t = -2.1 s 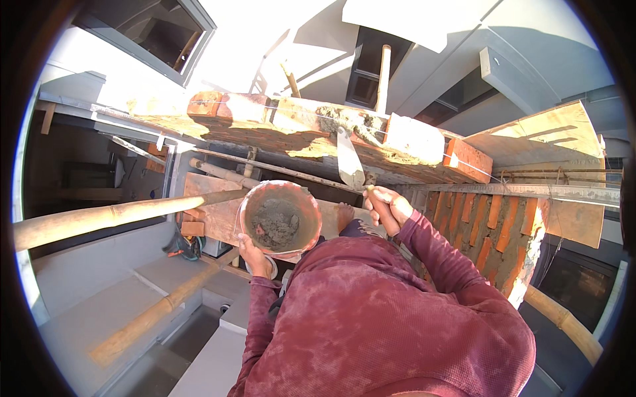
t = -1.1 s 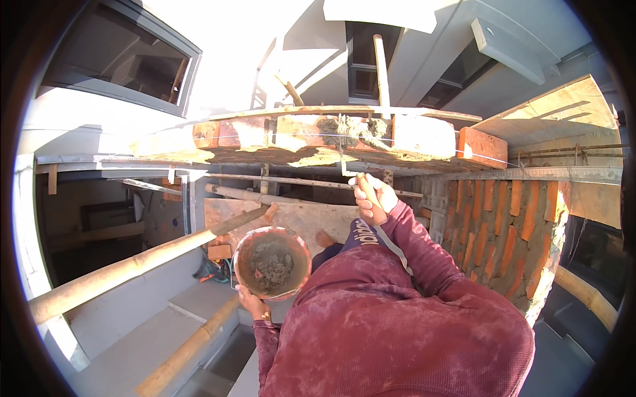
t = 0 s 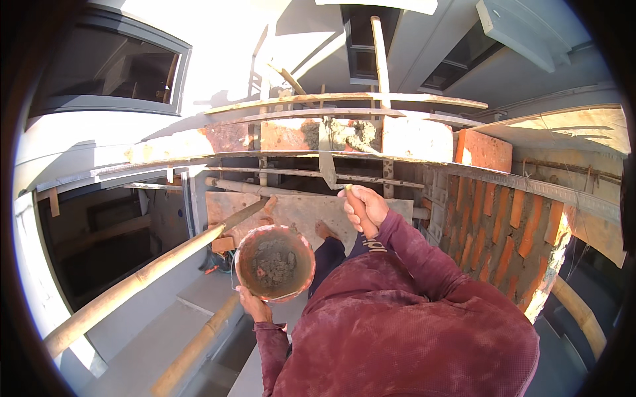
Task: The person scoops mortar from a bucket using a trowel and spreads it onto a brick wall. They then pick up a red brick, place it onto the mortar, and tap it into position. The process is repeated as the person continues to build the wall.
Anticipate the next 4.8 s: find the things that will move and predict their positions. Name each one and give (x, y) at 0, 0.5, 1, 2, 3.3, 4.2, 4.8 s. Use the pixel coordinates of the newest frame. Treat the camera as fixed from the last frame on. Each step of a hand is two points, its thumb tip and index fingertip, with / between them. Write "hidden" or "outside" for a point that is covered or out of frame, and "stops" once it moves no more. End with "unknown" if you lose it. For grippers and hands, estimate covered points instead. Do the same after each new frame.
steel trowel with wooden handle: (329, 173) (377, 170) (269, 227) (270, 275) (318, 121) (358, 146) (372, 166)
red plastic mortar bucket: (274, 263) (285, 250) (265, 263) (238, 295) (293, 234) (298, 206) (285, 234)
left hand: (236, 288)/(248, 280) (243, 266)/(253, 260) (218, 249)/(227, 238) (205, 281)/(213, 270) (263, 256)/(270, 246) (265, 226)/(274, 219) (245, 247)/(256, 240)
right hand: (354, 191)/(342, 199) (388, 206)/(394, 193) (309, 244)/(296, 232) (295, 287)/(299, 280) (359, 152)/(360, 139) (362, 174)/(370, 167) (387, 195)/(393, 188)

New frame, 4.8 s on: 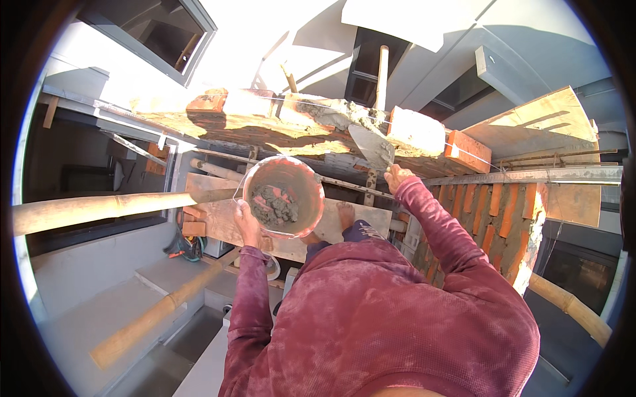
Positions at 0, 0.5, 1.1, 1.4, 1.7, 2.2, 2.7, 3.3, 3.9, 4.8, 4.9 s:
steel trowel with wooden handle: (376, 150) (270, 194) (231, 201) (244, 212) (242, 215) (254, 182) (258, 201) (326, 190) (383, 128) (380, 153) (381, 155)
red plastic mortar bucket: (283, 197) (254, 204) (225, 215) (230, 208) (222, 212) (230, 217) (241, 216) (294, 176) (335, 163) (319, 178) (315, 181)
left hand: (241, 201)/(251, 199) (203, 177)/(216, 172) (157, 196)/(178, 183) (173, 186)/(188, 172) (161, 192)/(179, 176) (182, 198)/(193, 186) (182, 213)/(202, 210) (241, 196)/(253, 188) (298, 167)/(309, 166) (283, 183)/(290, 182) (279, 186)/(285, 183)
right hand: (386, 177)/(390, 173) (308, 211)/(296, 191) (279, 214)/(262, 192) (283, 227)/(273, 210) (265, 217)/(258, 205) (284, 208)/(285, 201) (296, 223)/(284, 214) (366, 208)/(376, 210) (404, 146)/(398, 130) (384, 180)/(389, 182) (386, 185)/(388, 185)

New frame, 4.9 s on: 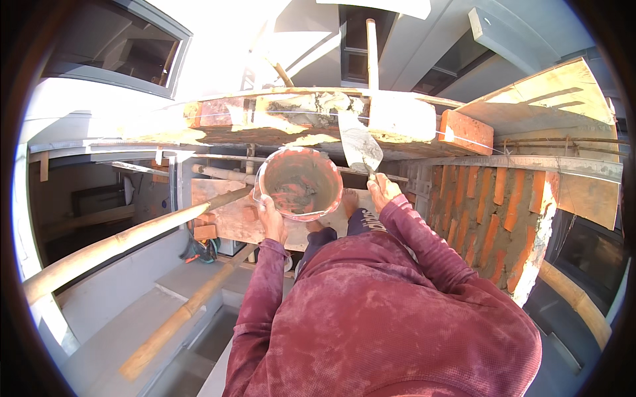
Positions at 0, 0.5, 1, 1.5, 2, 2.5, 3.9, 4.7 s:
steel trowel with wooden handle: (362, 149) (328, 138) (308, 137) (326, 134) (383, 165) (307, 99) (221, 202) (266, 208)
red plastic mortar bucket: (300, 184) (260, 208) (226, 211) (231, 209) (242, 203) (232, 200) (140, 329) (189, 282)
left hand: (263, 195)/(271, 190) (238, 212)/(246, 207) (217, 205)/(226, 201) (206, 212)/(215, 207) (214, 214)/(221, 209) (238, 205)/(240, 211) (163, 215)/(176, 208) (208, 215)/(214, 204)
right hand: (370, 181)/(374, 180) (338, 156)/(330, 164) (305, 160)/(305, 165) (337, 166)/(343, 162) (393, 207)/(401, 195) (339, 124)/(338, 112) (274, 205)/(245, 190) (298, 219)/(294, 216)

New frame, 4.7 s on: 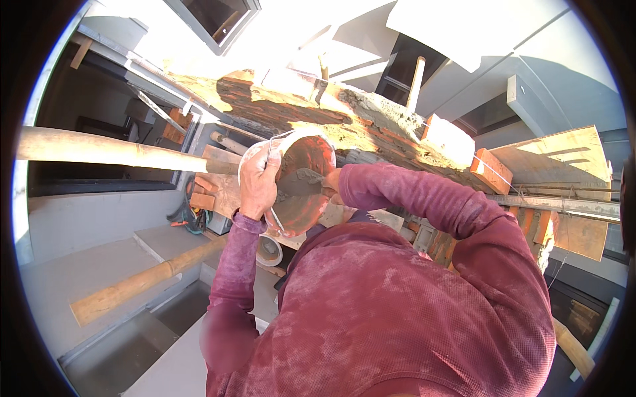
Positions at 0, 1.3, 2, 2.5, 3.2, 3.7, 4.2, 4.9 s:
steel trowel with wooden handle: (312, 179) (355, 106) (206, 121) (134, 114) (132, 95) (135, 95) (164, 99) (245, 156)
red plastic mortar bucket: (295, 182) (228, 240) (163, 222) (147, 189) (69, 165) hidden hidden hidden
left hand: (278, 152)/(282, 145) (222, 250)/(230, 251) (172, 246)/(184, 237) (176, 181)/(182, 180) (201, 158)/(207, 159) (216, 254)/(216, 255) (103, 275)/(100, 305) (108, 278)/(104, 302)
right hand: (342, 199)/(337, 196) (358, 137)/(360, 126) (229, 158)/(232, 152) (143, 138)/(150, 127) (145, 140)/(154, 133) (142, 141)/(150, 134) (169, 130)/(179, 123) (330, 197)/(333, 189)

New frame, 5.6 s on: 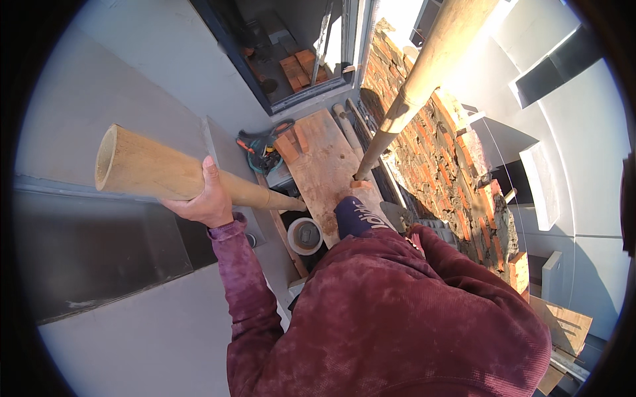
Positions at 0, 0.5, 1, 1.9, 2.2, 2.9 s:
steel trowel with wooden handle: (396, 217) (409, 218) (373, 197) (350, 139) (352, 136) (328, 74)
left hand: (210, 157)/(164, 173) (213, 151)/(165, 165) (212, 155)/(164, 172) (201, 170)/(161, 179) (202, 176)/(152, 195) (222, 154)/(175, 169)
right hand: (406, 244)/(406, 240) (415, 241)/(417, 236) (387, 218)/(390, 214) (341, 165)/(345, 171) (336, 150)/(335, 156) (312, 85)/(310, 84)

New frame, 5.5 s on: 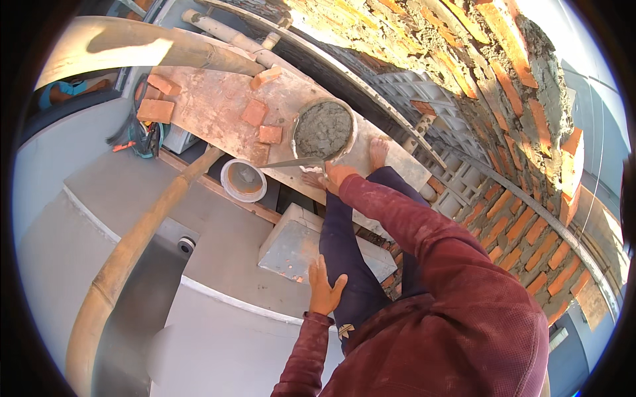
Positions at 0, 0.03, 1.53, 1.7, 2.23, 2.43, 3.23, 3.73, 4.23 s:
steel trowel with wooden handle: (303, 163) (311, 155) (412, 165) (505, 135) (536, 50) (535, 39) outside (479, 19) (499, 89)
left hand: (330, 274)/(303, 252) (346, 274)/(320, 253) (346, 249)/(334, 235) (340, 252)/(330, 238) (326, 264)/(317, 249) (321, 259)/(313, 245) (316, 282)/(303, 265) (344, 286)/(329, 269) (382, 273)/(363, 253)
right hand: (329, 175)/(332, 162) (339, 172)/(345, 160) (434, 198)/(435, 192) (514, 186)/(511, 186) (528, 79)/(536, 59) (522, 90)/(520, 84) (507, 26)/(496, 35) (474, 81)/(481, 74) (492, 127)/(500, 122)

